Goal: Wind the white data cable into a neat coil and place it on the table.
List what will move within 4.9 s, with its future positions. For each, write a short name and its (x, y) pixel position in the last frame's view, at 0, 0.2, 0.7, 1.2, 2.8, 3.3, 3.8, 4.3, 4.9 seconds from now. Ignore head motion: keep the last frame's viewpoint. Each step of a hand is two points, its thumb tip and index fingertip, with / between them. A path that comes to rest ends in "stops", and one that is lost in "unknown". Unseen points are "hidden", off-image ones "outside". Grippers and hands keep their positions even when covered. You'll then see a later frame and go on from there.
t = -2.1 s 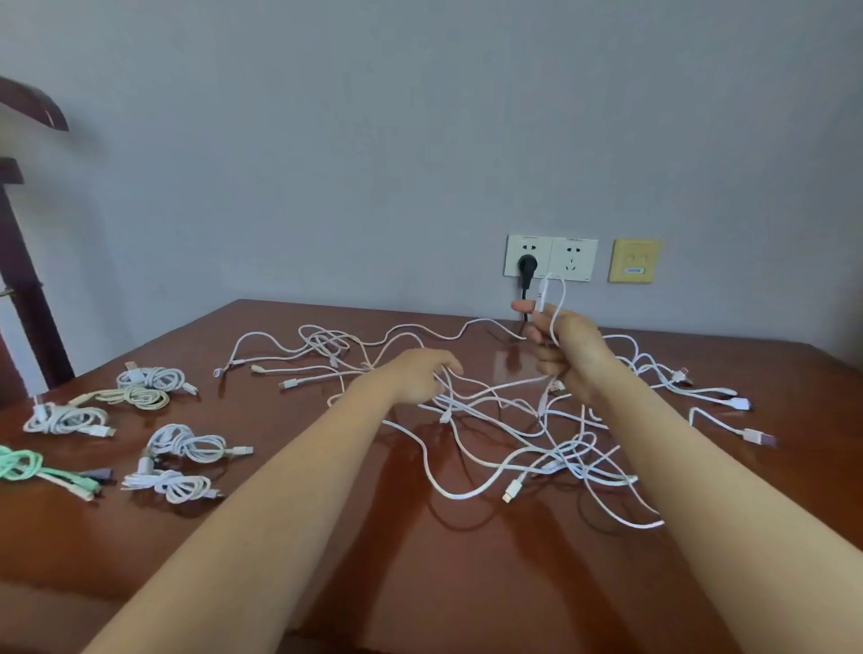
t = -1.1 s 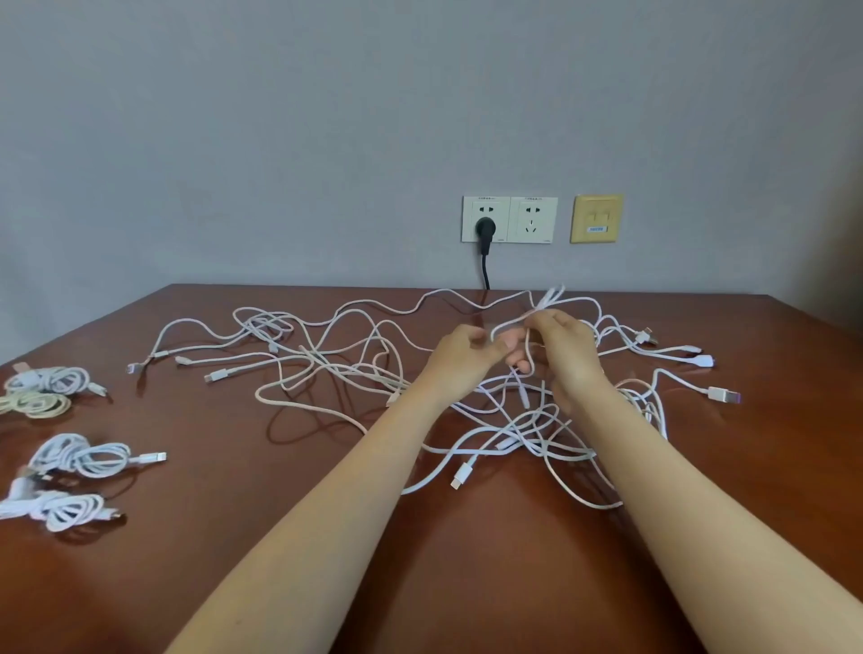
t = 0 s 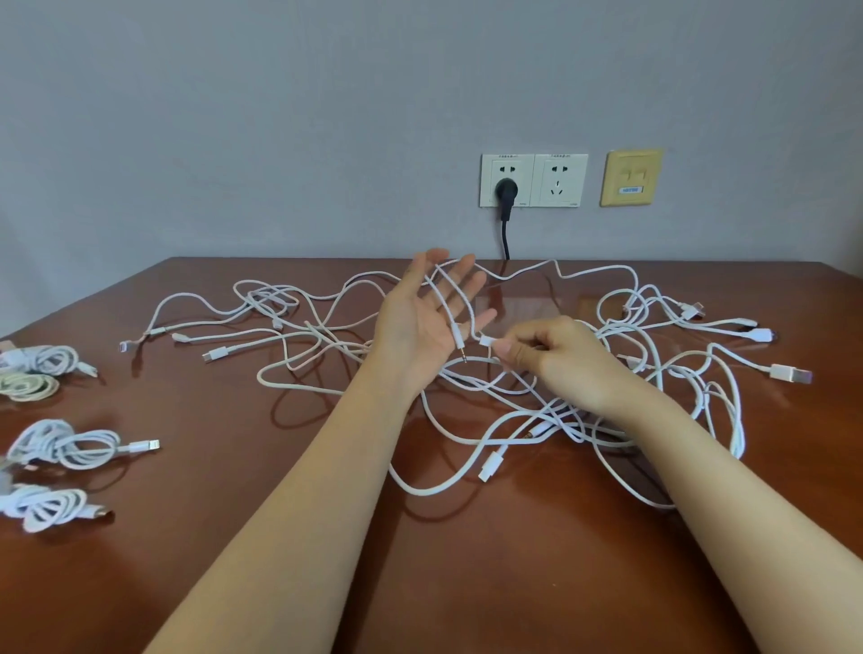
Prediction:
white cable with audio jack plugs: (469, 324) (490, 330) (464, 335) (503, 351) (489, 348) (511, 364) (517, 364) (521, 364) (471, 293)
left hand: (433, 253)/(453, 259) (474, 269)/(496, 283) (455, 283)/(480, 266) (508, 322)/(526, 325) (490, 334)/(500, 330) unknown
right hand: (489, 338)/(501, 372) (489, 336)/(511, 374) (475, 347)/(514, 379) (505, 320)/(497, 330) (488, 324)/(493, 326) (506, 315)/(512, 311) (515, 298)/(551, 351) (527, 288)/(553, 339) (509, 301)/(492, 301)

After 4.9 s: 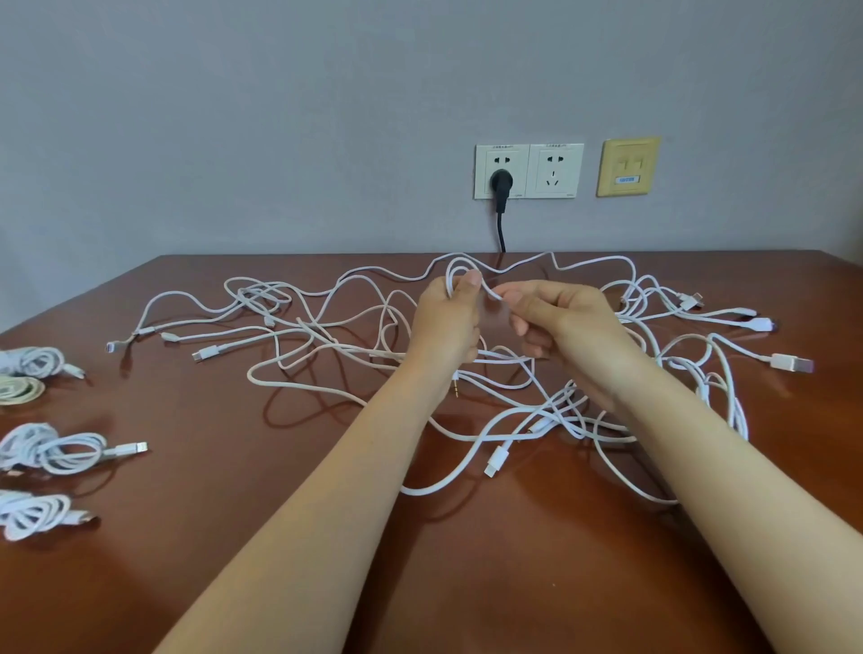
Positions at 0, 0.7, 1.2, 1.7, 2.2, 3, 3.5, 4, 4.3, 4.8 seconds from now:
white cable with audio jack plugs: (465, 286) (463, 305) (432, 321) (433, 332) (485, 342) (439, 295) (474, 325) (474, 317) (481, 323) (512, 311)
left hand: (471, 271)/(471, 298) (453, 274)/(471, 297) (419, 265)/(422, 276) (435, 277)/(441, 289) (496, 255)/(523, 331) (448, 243)/(455, 275) (488, 276)/(491, 320) (487, 276)/(487, 318) (495, 294)/(500, 322) (531, 309)/(515, 338)
right hand: (504, 294)/(487, 294) (485, 315)/(477, 327) (473, 321)/(496, 354) (473, 330)/(468, 336) (488, 335)/(512, 311) (519, 311)/(523, 323) (531, 267)/(526, 302) (531, 274)/(519, 303) (555, 267)/(541, 290) (557, 268)/(539, 287)

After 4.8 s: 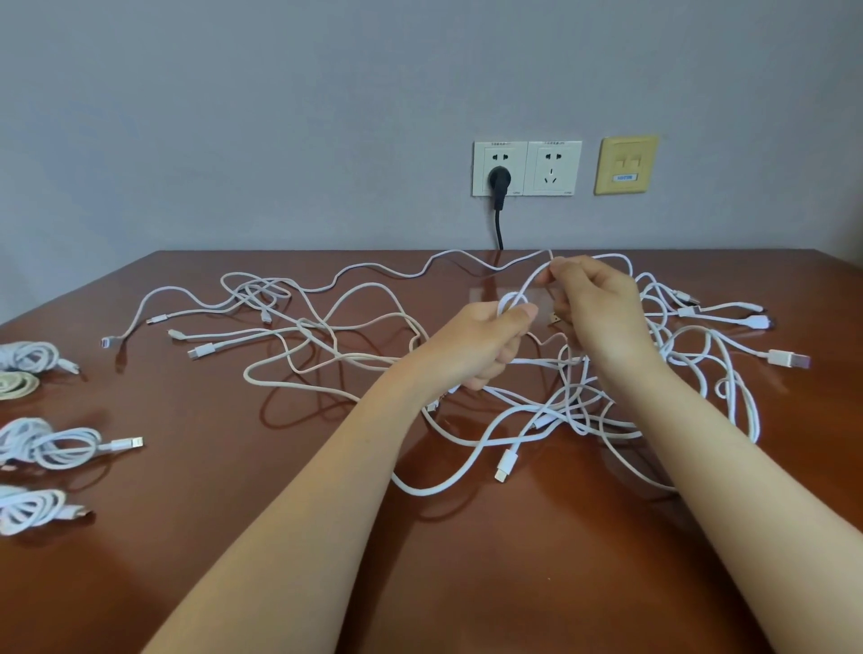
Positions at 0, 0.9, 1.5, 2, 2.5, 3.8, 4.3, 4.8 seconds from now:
white cable with audio jack plugs: (510, 307) (470, 287) (470, 291) (432, 294) (406, 334) (512, 338) (504, 356) (488, 323)
left hand: (529, 305)/(512, 334) (471, 276)/(490, 303) (469, 271)/(479, 297) (415, 254)/(430, 281) (378, 285)/(383, 285) unknown
right hand: (555, 265)/(537, 283) (507, 294)/(494, 311) (480, 314)/(484, 355) (463, 323)/(472, 361) (469, 327)/(515, 365) (510, 290)/(508, 293) (516, 299)/(504, 313) (528, 272)/(532, 318)

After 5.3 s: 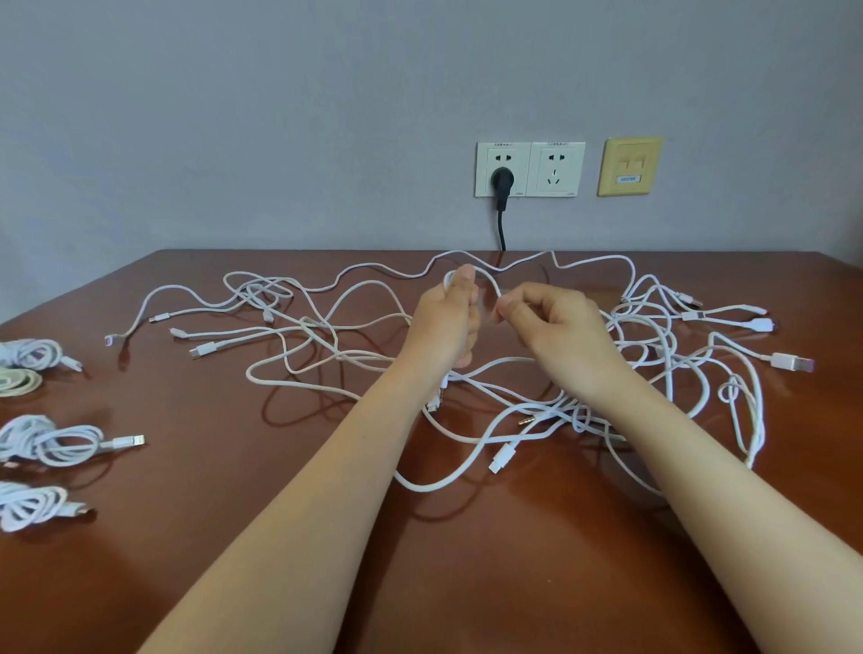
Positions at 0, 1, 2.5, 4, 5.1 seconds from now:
white cable with audio jack plugs: (469, 297) (475, 295) (459, 345) (468, 311) (439, 331)
left hand: (466, 264)/(474, 301) (467, 261)/(490, 294) (455, 254)/(479, 304) (469, 272)/(482, 308) (411, 269)/(438, 291)
right hand: (501, 296)/(494, 323) (488, 311)/(498, 337) (467, 323)/(463, 335) (500, 317)/(493, 349) (471, 338)/(482, 380)

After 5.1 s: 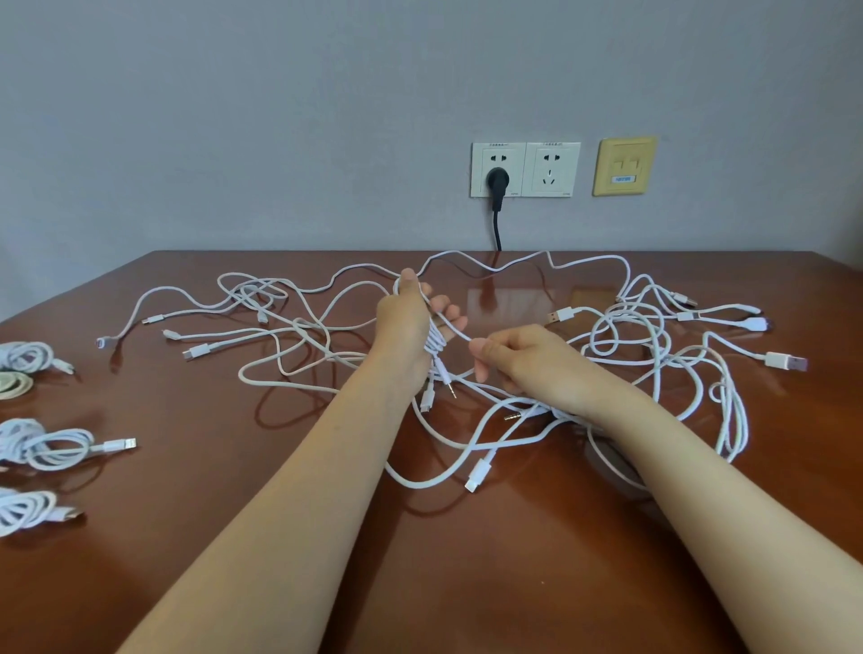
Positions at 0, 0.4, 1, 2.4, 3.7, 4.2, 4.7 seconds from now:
white cable with audio jack plugs: (433, 332) (408, 333) (455, 342) (455, 309) (489, 334) (500, 347) (509, 346)
left hand: (406, 270)/(432, 291) (378, 259)/(398, 281) (453, 255)/(477, 302) (459, 259)/(464, 304) (485, 252)/(510, 341) unknown
right hand: (466, 339)/(477, 380) (469, 355)/(477, 372) (463, 319)/(466, 343) (498, 273)/(492, 312) (498, 287)/(502, 319) (487, 292)/(534, 337) (528, 272)/(567, 326)

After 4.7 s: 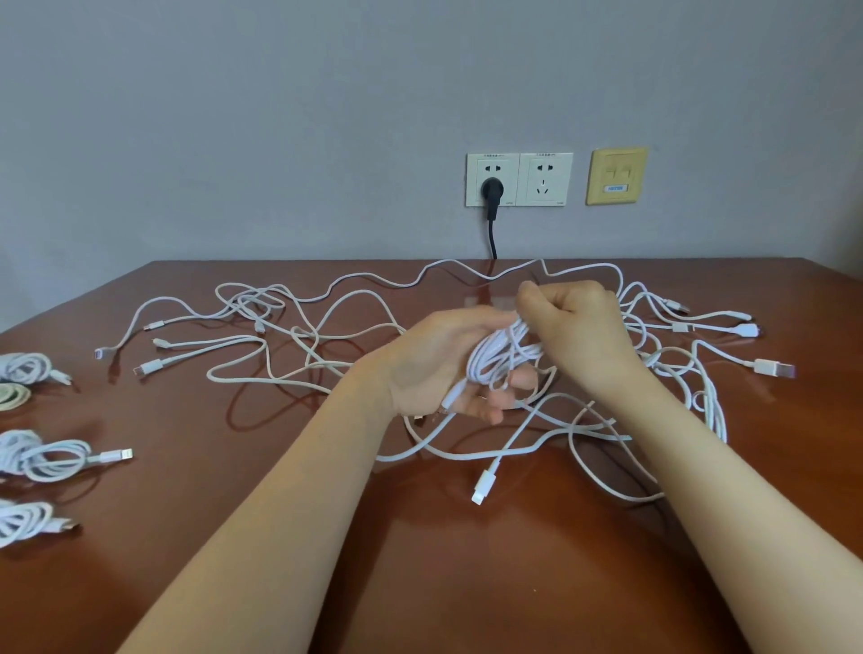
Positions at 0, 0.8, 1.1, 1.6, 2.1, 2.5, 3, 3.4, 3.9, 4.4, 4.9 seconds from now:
white cable with audio jack plugs: (500, 355) (536, 330) (568, 351) (492, 281) (482, 309) (520, 335) (549, 324) (479, 288) (487, 320) (525, 338) (506, 301)
left hand: (530, 328)/(541, 353) (540, 326)/(541, 371) (561, 355)/(557, 390) (479, 279)/(490, 300) (480, 313)/(480, 311) (510, 330)/(515, 330) (530, 321)/(533, 324) (468, 283)/(467, 291) (477, 332)/(485, 319) (512, 327)/(506, 335) (526, 301)/(511, 294)
right hand: (519, 282)/(557, 335) (546, 289)/(571, 330) (533, 310)/(544, 323) (511, 283)/(498, 306) (496, 315)/(503, 322) (507, 290)/(499, 303) (518, 291)/(520, 325) (486, 305)/(499, 336) (513, 325)/(521, 330) (518, 303)/(511, 319) (507, 265)/(512, 291)

